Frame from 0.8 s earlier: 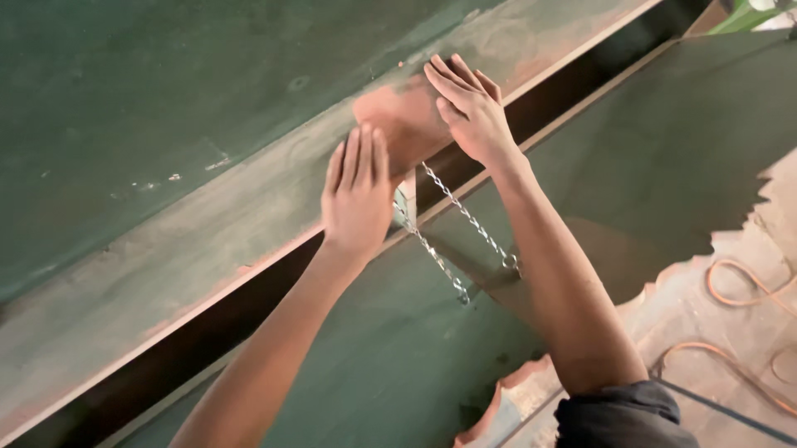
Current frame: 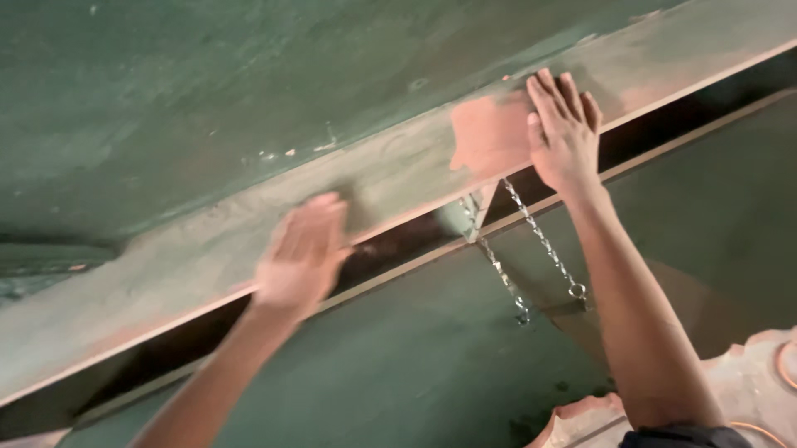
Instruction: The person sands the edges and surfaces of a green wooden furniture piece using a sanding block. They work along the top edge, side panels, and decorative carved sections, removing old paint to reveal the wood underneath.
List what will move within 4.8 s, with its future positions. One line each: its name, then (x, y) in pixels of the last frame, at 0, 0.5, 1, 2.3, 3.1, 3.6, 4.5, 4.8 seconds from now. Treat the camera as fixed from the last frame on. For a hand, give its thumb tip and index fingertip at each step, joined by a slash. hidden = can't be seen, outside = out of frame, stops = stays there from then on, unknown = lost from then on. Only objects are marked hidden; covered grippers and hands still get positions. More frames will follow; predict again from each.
folded piece of sandpaper: hidden hidden (295, 259) hidden hidden hidden (262, 279) (116, 337)
left hand: (348, 251)/(335, 204) (297, 267)/(282, 226) (307, 257)/(279, 219) (433, 207)/(421, 158) (411, 207)/(419, 161) (174, 322)/(154, 278) (256, 290)/(241, 247) (128, 339)/(111, 304)
right hand: (535, 114)/(534, 81) (528, 119)/(534, 79) (525, 119)/(537, 79) (513, 126)/(536, 81) (513, 122)/(533, 79) (509, 116)/(535, 74) (375, 178)/(409, 133) (377, 186)/(409, 140)

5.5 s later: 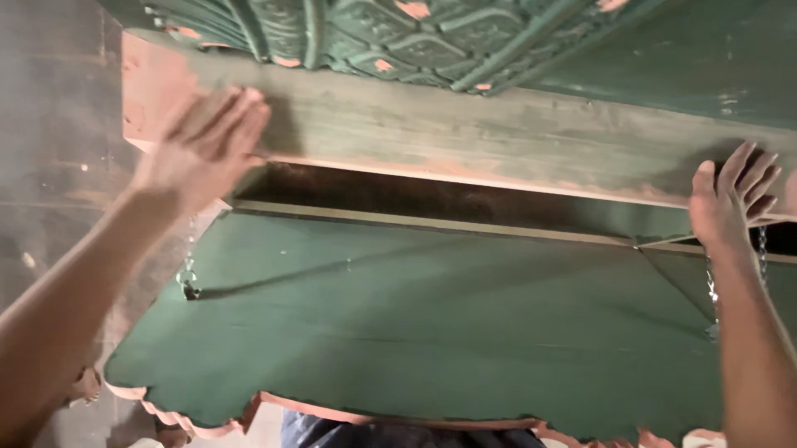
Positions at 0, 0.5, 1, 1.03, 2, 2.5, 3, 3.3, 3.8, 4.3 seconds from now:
folded piece of sandpaper: hidden hidden hidden hidden (225, 149) hidden hidden hidden hidden (398, 249)
left hand: (272, 163)/(270, 103) (338, 173)/(350, 124) (192, 159)/(195, 108) (205, 159)/(208, 108) (207, 139)/(220, 120) (375, 163)/(397, 130) (531, 187)/(576, 154) (705, 240)/(785, 196) (702, 203)/(761, 179) (402, 244)/(408, 217)
right hand: (706, 161)/(755, 141) (622, 119)/(685, 114) (622, 112)/(684, 114) (621, 112)/(683, 115) (591, 113)/(656, 108) (590, 114)/(646, 106) (695, 142)/(657, 130) outside outside outside

